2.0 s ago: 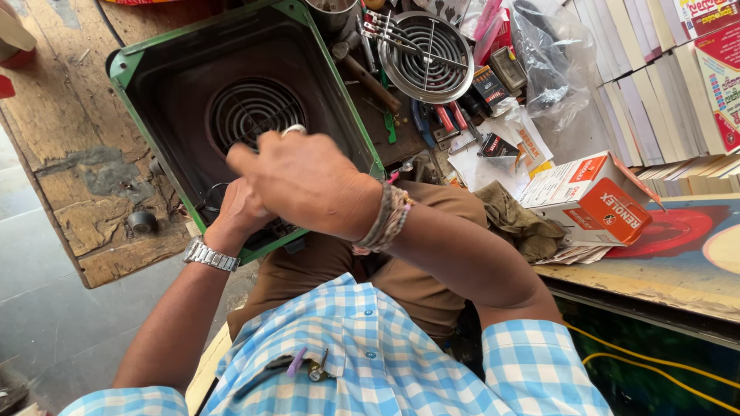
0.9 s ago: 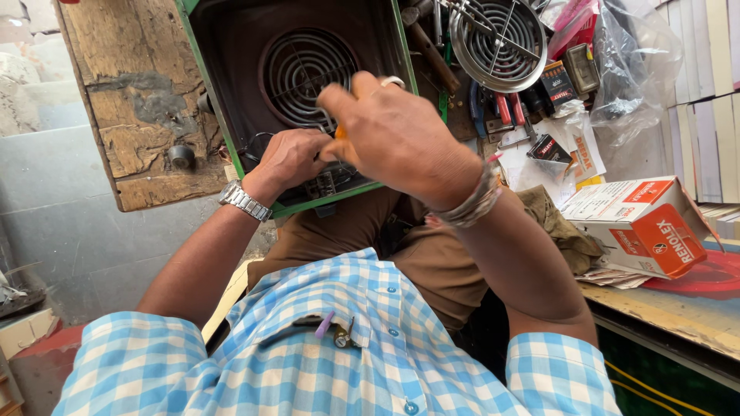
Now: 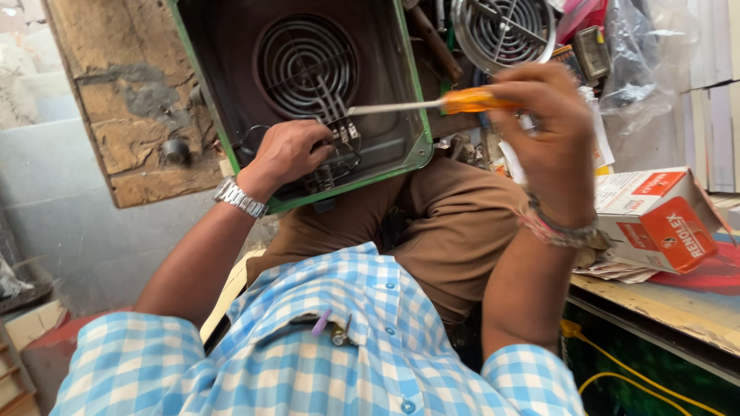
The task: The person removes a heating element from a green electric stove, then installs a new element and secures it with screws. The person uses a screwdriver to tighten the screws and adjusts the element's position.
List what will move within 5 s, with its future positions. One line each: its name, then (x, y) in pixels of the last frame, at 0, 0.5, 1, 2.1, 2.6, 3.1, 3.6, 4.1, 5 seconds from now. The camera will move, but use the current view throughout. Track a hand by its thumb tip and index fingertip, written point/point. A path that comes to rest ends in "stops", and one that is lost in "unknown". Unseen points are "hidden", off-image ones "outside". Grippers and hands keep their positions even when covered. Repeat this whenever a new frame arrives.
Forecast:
orange-handled screwdriver: (439, 104) (581, 130) (570, 122) (556, 113) stops
left hand: (329, 151)/(329, 140) (326, 154)/(327, 140) (321, 141)/(321, 129) (161, 103)/(156, 99) (319, 142)/(321, 136) (322, 146)/(327, 146) (328, 157)/(333, 154) (298, 133)/(299, 123) (211, 94)/(197, 72)
right hand: (492, 112)/(495, 94) (578, 167)/(583, 160) (542, 159)/(559, 144) (535, 137)/(559, 115) (493, 130)/(498, 120) (452, 136)/(455, 128) (447, 135)/(448, 126) (365, 127)/(364, 115) (410, 107)/(416, 86)

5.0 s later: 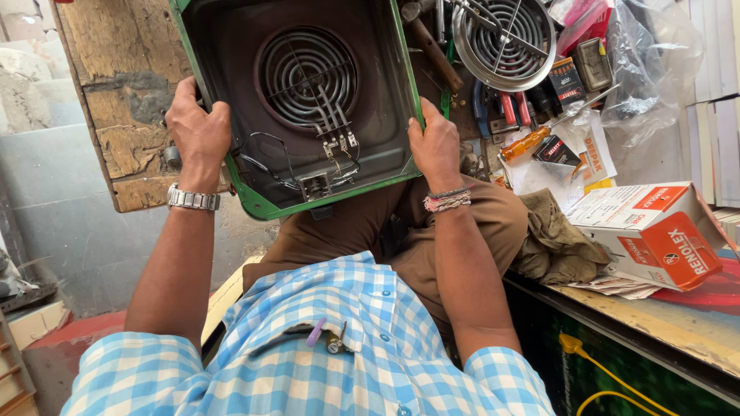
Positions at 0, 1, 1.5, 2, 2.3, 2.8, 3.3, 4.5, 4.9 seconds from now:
green electric stove body: (301, 86) (299, 91) (302, 88) (307, 94) (306, 89) (309, 90) (317, 84) (338, 81) (339, 80)
black-rimmed coil heating element: (306, 79) (308, 84) (311, 81) (315, 86) (312, 80) (292, 75) (291, 73) (185, 25) (182, 8)
left hand: (213, 102)/(200, 80) (221, 109)/(198, 82) (223, 99)/(195, 71) (225, 107)/(198, 79) (223, 111)/(199, 83) (225, 117)/(200, 88) (231, 111)/(206, 83) (144, 3)/(136, 5) outside
right hand: (410, 118)/(417, 96) (413, 143)/(417, 111) (415, 134)/(427, 111) (348, 158)/(355, 126) (345, 144)/(353, 131) (334, 78)/(336, 59) (410, 103)/(432, 93) (428, 111)/(437, 97) (428, 112)/(437, 98)

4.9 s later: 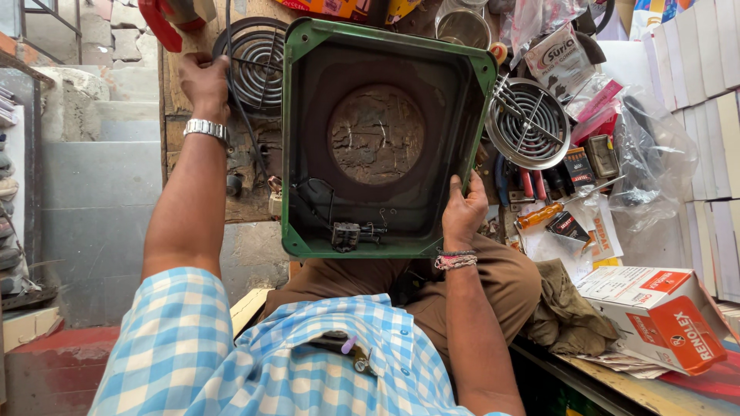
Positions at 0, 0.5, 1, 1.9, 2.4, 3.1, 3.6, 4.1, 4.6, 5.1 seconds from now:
green electric stove body: (380, 139) (376, 140) (365, 144) (354, 141) stops
black-rimmed coil heating element: (261, 66) (257, 62) (246, 51) (256, 49) stops
left hand: (224, 48)/(208, 43) (224, 74)/(198, 66) (251, 93)/(233, 75) (277, 129)/(265, 117) (326, 148)/(317, 122) (332, 159)/(327, 136) (329, 159)/(327, 156) (359, 172)/(352, 168) (371, 181)/(367, 176) (374, 183)/(369, 178)
right hand: (455, 176)/(464, 165) (453, 175)/(463, 162) (445, 169)/(455, 155) (438, 150)/(461, 129) outside outside (540, 151)/(525, 148) (520, 150)/(519, 151) (512, 144)/(505, 138) (506, 156)/(508, 150)

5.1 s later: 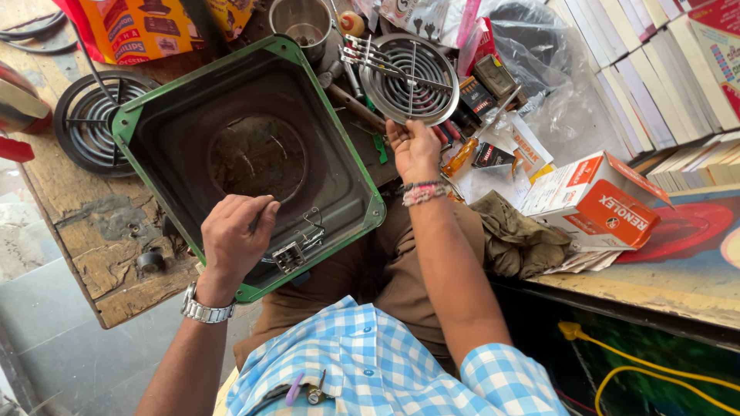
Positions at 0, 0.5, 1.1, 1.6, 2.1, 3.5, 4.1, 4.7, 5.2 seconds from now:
silver-rimmed coil heating element: (409, 79) (306, 147) (116, 170) (17, 202) (70, 147) (264, 157) (255, 162) stops
left hand: (276, 203)/(269, 201) (217, 164)/(266, 160) (95, 215)/(79, 181) outside (2, 194)/(21, 155) (171, 151)/(202, 146) (265, 209)/(253, 194) (293, 196)/(288, 195) (174, 159)/(114, 135)
right hand: (408, 116)/(407, 109) (378, 155)/(361, 149) (341, 152)/(366, 128) (357, 153)/(361, 142) (366, 159)/(374, 146) (362, 155)/(368, 143) (356, 152)/(361, 138) (358, 155)/(359, 137) (358, 163)/(362, 129)

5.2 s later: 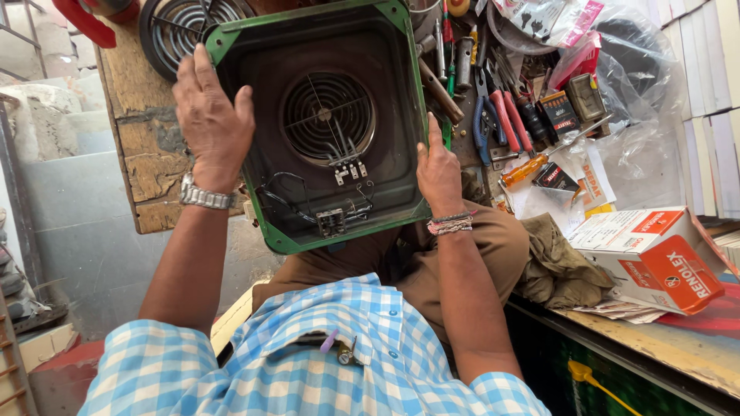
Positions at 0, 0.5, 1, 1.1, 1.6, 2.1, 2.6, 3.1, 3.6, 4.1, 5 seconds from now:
black-rimmed coil heating element: (194, 36) (194, 36) (195, 31) (196, 27) (195, 18) (183, 0) (187, 7) stops
left hand: (247, 88)/(201, 47) (225, 89)/(198, 37) (203, 68)/(157, 54) (214, 66)/(173, 48) (243, 72)/(217, 52) (189, 8)/(198, 9) (212, 72)/(218, 79) (228, 89)/(208, 73) (345, 173)/(342, 143) (326, 140)/(325, 123) (219, 96)/(193, 68)
right hand: (419, 146)/(434, 113) (420, 139)/(431, 102) (424, 145)/(434, 111) (424, 146)/(434, 112) (425, 149)/(435, 117) (426, 150)/(436, 119) (418, 146)/(433, 113) (418, 134)/(427, 95) stops

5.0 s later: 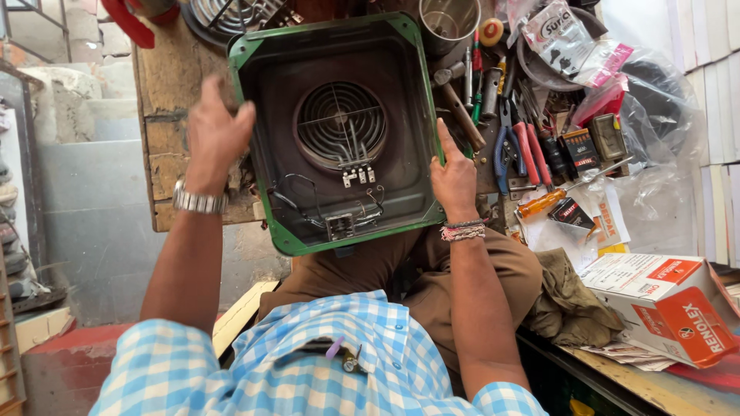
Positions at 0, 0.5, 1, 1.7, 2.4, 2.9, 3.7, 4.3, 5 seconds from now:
left hand: (241, 106)/(218, 77) (243, 21)/(244, 43) (229, 62)/(220, 55) (354, 189)/(365, 161) (251, 146)/(225, 108) (306, 159)/(302, 141) (354, 169)/(354, 152) (355, 193)/(371, 177) (253, 123)/(235, 108)
right hand: (436, 159)/(444, 116) (437, 167)/(448, 127) (435, 168)/(447, 127) (434, 173)/(445, 132) (436, 166)/(443, 123) (437, 161)/(443, 118) (432, 168)/(441, 128) (431, 173)/(441, 130) (436, 158)/(440, 116)

